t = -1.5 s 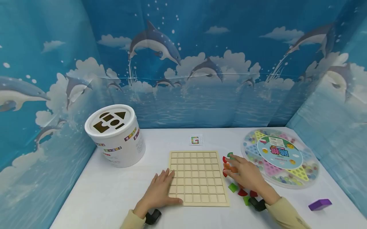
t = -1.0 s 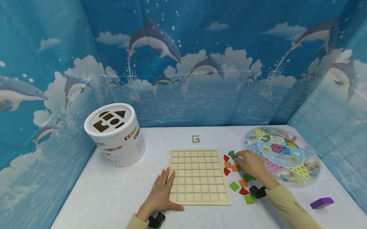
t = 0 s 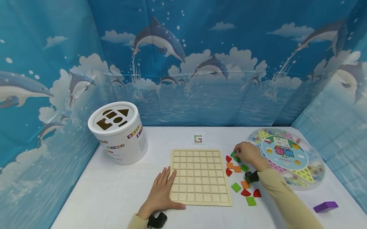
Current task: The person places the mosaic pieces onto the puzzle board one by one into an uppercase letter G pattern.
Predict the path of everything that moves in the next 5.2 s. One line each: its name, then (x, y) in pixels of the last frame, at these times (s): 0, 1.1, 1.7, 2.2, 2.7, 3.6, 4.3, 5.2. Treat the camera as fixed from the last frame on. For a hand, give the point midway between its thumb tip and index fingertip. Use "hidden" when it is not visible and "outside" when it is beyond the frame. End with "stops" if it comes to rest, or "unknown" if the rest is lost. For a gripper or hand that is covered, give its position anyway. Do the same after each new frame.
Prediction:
dark green quarter-circle tile: (233, 155) (210, 152) (186, 157) stops
right hand: (240, 155) (217, 152) (192, 156) (189, 157) (190, 158) (198, 160) (241, 160) (255, 182)

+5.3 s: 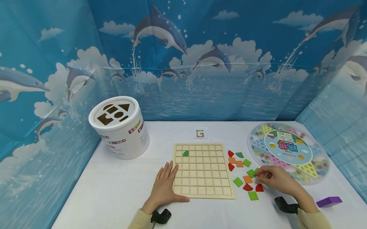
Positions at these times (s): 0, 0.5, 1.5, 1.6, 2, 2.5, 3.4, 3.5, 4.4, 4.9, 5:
light green square tile: (238, 182) (238, 182) (238, 181) (238, 181) (237, 178) (213, 155) (192, 154) stops
right hand: (260, 179) (248, 181) (243, 182) (244, 182) (242, 177) (219, 156) (198, 152) (198, 152) (200, 154) (225, 150) (231, 152)

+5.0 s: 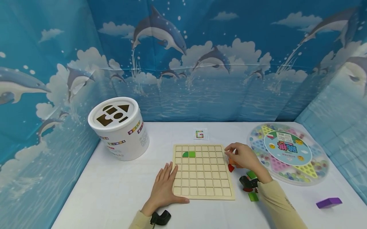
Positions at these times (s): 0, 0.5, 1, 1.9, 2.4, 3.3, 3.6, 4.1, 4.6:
orange square tile: (239, 164) (239, 164) (239, 165) (223, 155) (202, 153) (199, 154) stops
right hand: (230, 152) (242, 163) (244, 166) (227, 155) (207, 153) (206, 153) (206, 153) (213, 152) (240, 153)

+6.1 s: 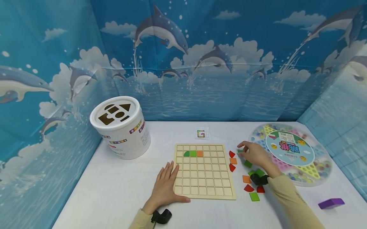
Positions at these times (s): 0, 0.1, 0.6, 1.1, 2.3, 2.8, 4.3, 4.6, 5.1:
dark green quarter-circle tile: (240, 151) (239, 149) (219, 150) (208, 150) (206, 154) stops
right hand: (243, 152) (241, 149) (223, 150) (215, 151) (213, 155) (231, 151) (251, 166) stops

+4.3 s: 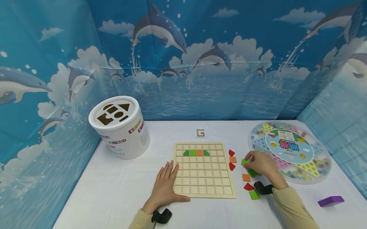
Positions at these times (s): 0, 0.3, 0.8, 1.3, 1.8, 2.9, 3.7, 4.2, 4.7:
light green square tile: (245, 162) (244, 163) (244, 164) (241, 162) (215, 159) (186, 159) stops
right hand: (250, 164) (250, 165) (250, 166) (245, 162) (220, 159) (191, 158) (193, 160) (206, 157) (233, 156)

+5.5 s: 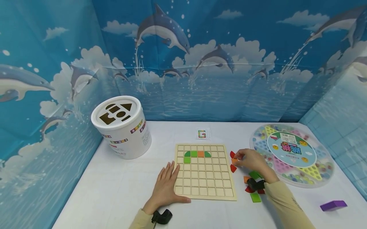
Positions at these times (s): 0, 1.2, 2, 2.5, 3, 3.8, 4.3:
orange square tile: (235, 162) (233, 159) (192, 164) (187, 167) stops
right hand: (240, 162) (237, 160) (198, 164) (193, 164) (193, 165) (194, 167) (202, 169)

